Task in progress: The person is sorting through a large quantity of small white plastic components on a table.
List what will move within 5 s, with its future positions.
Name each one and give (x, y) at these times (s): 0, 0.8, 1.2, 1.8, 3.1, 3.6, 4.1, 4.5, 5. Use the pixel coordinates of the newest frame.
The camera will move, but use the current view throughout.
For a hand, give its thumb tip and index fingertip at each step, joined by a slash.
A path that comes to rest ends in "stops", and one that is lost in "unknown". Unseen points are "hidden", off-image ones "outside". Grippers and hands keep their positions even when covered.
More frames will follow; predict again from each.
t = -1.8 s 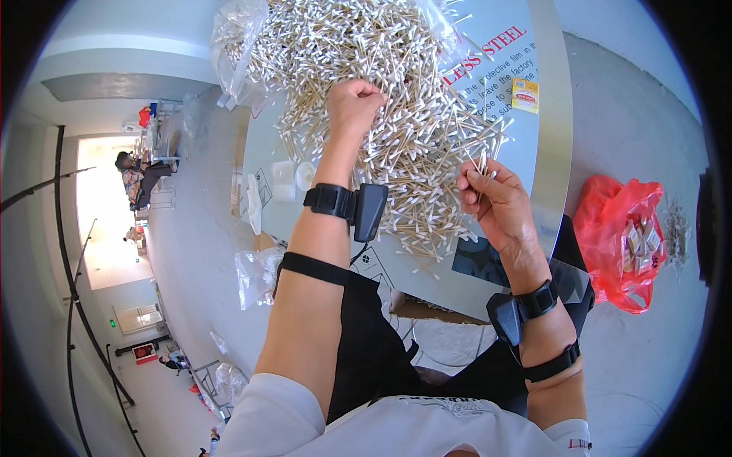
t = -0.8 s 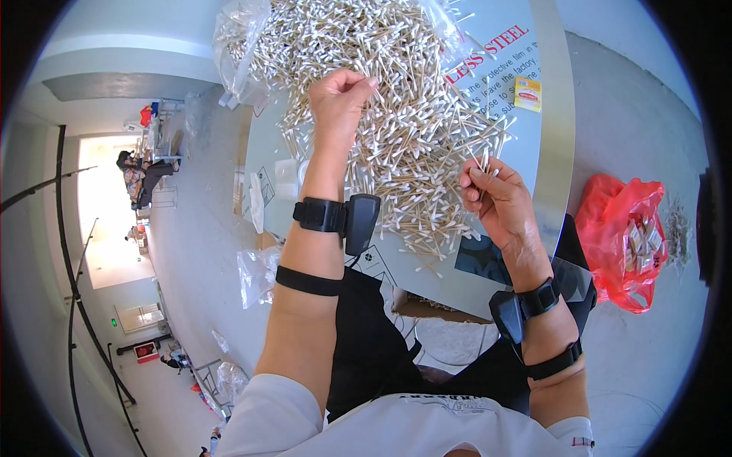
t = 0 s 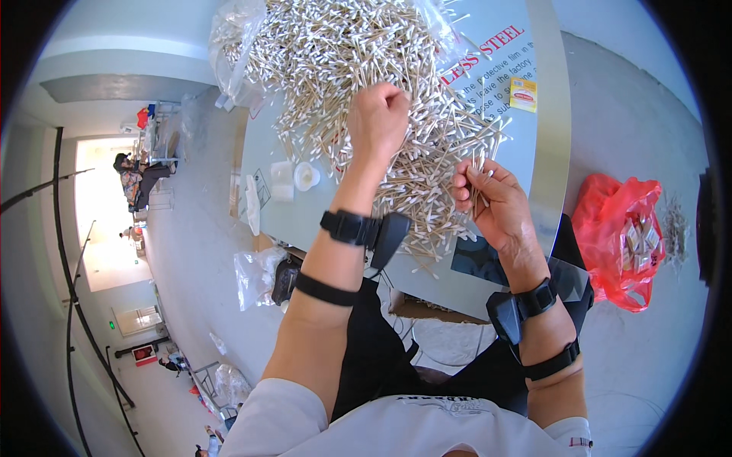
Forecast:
left hand: (412, 99)/(405, 104) (359, 145)/(346, 132) (370, 136)/(360, 117) (324, 122)/(316, 106) (336, 120)/(343, 117) (328, 104)/(334, 98) (329, 105)/(333, 100) (340, 120)/(337, 122) (378, 208)/(376, 208)

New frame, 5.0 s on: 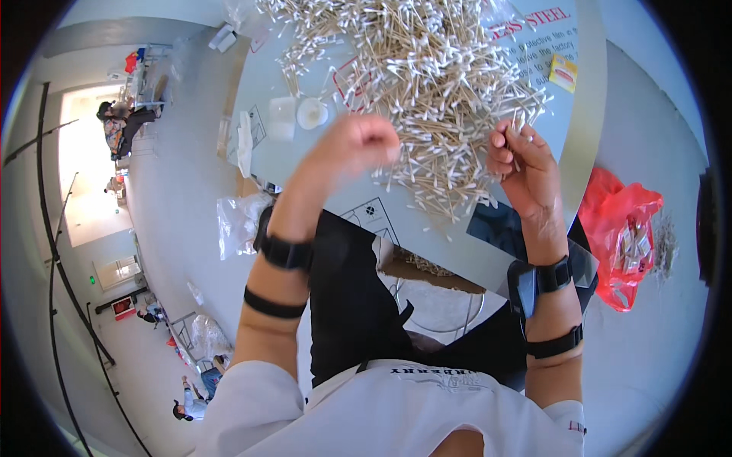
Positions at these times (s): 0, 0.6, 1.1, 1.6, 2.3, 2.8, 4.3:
bunch of cotton swabs: (514, 139) (515, 142) (515, 144) (516, 146) (502, 155) stops
left hand: (392, 157)/(389, 156) (399, 284)/(404, 285) (349, 77)/(361, 70) (352, 41)/(350, 41) (365, 90)/(358, 90) (430, 115)/(422, 116) (309, 68)/(306, 51)

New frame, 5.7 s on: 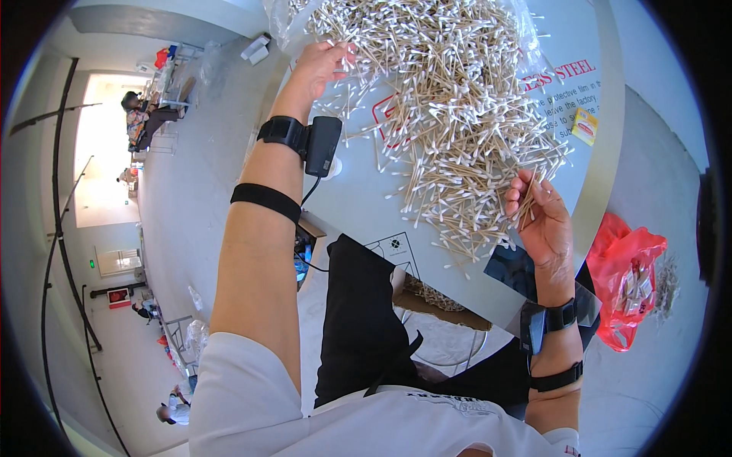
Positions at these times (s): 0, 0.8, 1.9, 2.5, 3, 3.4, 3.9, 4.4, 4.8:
bunch of cotton swabs: hidden (522, 200) (517, 201) (527, 200) (533, 210) (532, 208) (531, 209) (528, 216) (500, 254)
left hand: (350, 45)/(353, 49) (339, 87)/(337, 87) (495, 198)/(490, 198) (516, 200)/(508, 200) (433, 136)/(432, 118) (376, 66)/(374, 64) (455, 94)/(449, 65) (383, 61)/(383, 59) (421, 94)/(417, 84)

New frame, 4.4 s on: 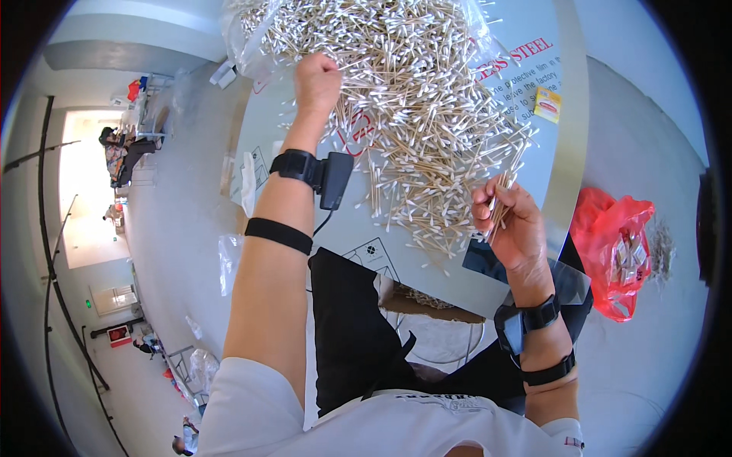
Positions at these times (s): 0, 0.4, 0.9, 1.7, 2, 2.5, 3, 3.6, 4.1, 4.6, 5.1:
bunch of cotton swabs: (499, 206) (474, 248) (429, 303) (399, 54) (410, 21) (417, 287) hidden hidden hidden hidden hidden
small bunch of cotton swabs: hidden hidden hidden hidden hidden hidden hidden hidden hidden (375, 166) (331, 151)
left hand: (339, 73)/(339, 70) (377, 100)/(371, 91) (365, 215)/(366, 214) (374, 158)/(380, 159) (371, 156)/(378, 158) (356, 153)/(362, 155) (345, 149)/(351, 150) (339, 146)/(340, 141) (338, 145)/(339, 142) (371, 146)/(386, 146) (321, 143)/(331, 144)
right hand: (502, 187)/(494, 192) (480, 227)/(468, 230) (420, 289)/(419, 304) (393, 53)/(400, 50) (391, 13)/(401, 20) (415, 271)/(411, 272) (414, 298)/(420, 291) (443, 140)/(446, 137) (384, 115)/(382, 113) (375, 167)/(379, 161) (448, 144)/(459, 84)

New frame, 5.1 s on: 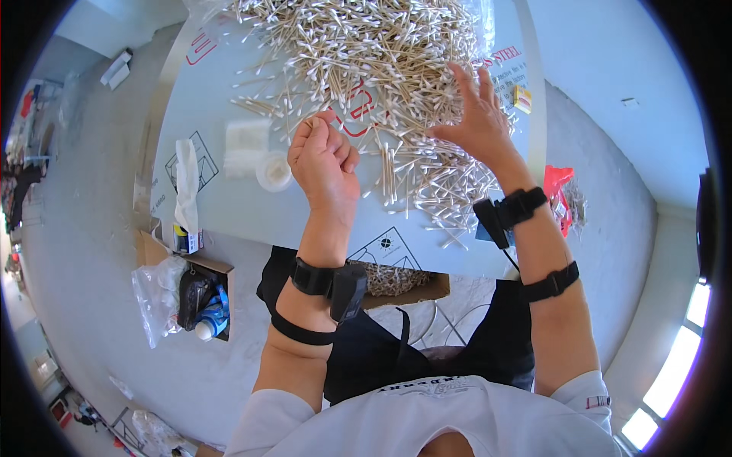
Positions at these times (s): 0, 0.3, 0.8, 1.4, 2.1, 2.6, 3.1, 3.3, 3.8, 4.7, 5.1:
small bunch of cotton swabs: (329, 128) (337, 124) (341, 126) (340, 127) hidden hidden hidden hidden hidden (383, 127) (390, 128)
left hand: (315, 117)/(331, 118) (326, 111)/(341, 112) (327, 112)/(342, 114) (324, 111)/(339, 113) (338, 115)/(352, 113) (343, 112)/(348, 102) (322, 116)/(332, 132) (317, 114)/(335, 133) (353, 106)/(373, 117) (366, 103)/(388, 101) (369, 102)/(393, 104)
right hand: (441, 126)/(462, 73) (435, 49)/(451, 47) (434, 29)/(444, 11) (388, 134)/(396, 104) (411, 78)/(424, 51) (353, 107)/(350, 67) (435, 71)/(433, 71) (426, 68)/(428, 68) (432, 69)/(427, 67) (425, 100)/(424, 100) (415, 108)/(413, 104)

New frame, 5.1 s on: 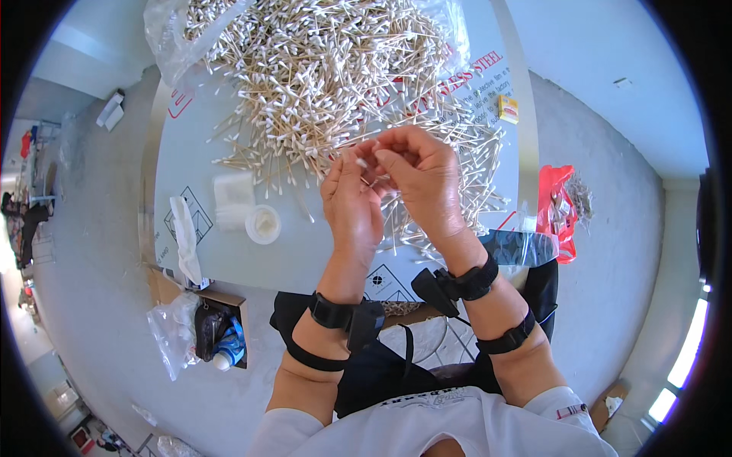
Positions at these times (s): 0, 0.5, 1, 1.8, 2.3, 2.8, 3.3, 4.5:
small bunch of cotton swabs: (365, 171) (359, 176) (371, 181) (361, 193) (361, 202) (361, 198) (365, 194) (368, 188)
left hand: (340, 147)/(365, 145) (347, 149)/(369, 161) (355, 152)/(378, 159) (342, 146)/(360, 151) (327, 151)/(351, 155) (341, 152)/(356, 159) (350, 153)/(360, 161) (353, 152)/(372, 155)
right hand: (387, 148)/(384, 144) (390, 95)/(396, 93) (413, 152)/(410, 148) (421, 197)/(423, 185) (408, 179)/(409, 162) (420, 117)/(427, 105) (434, 60)/(443, 46) (381, 165)/(384, 153)

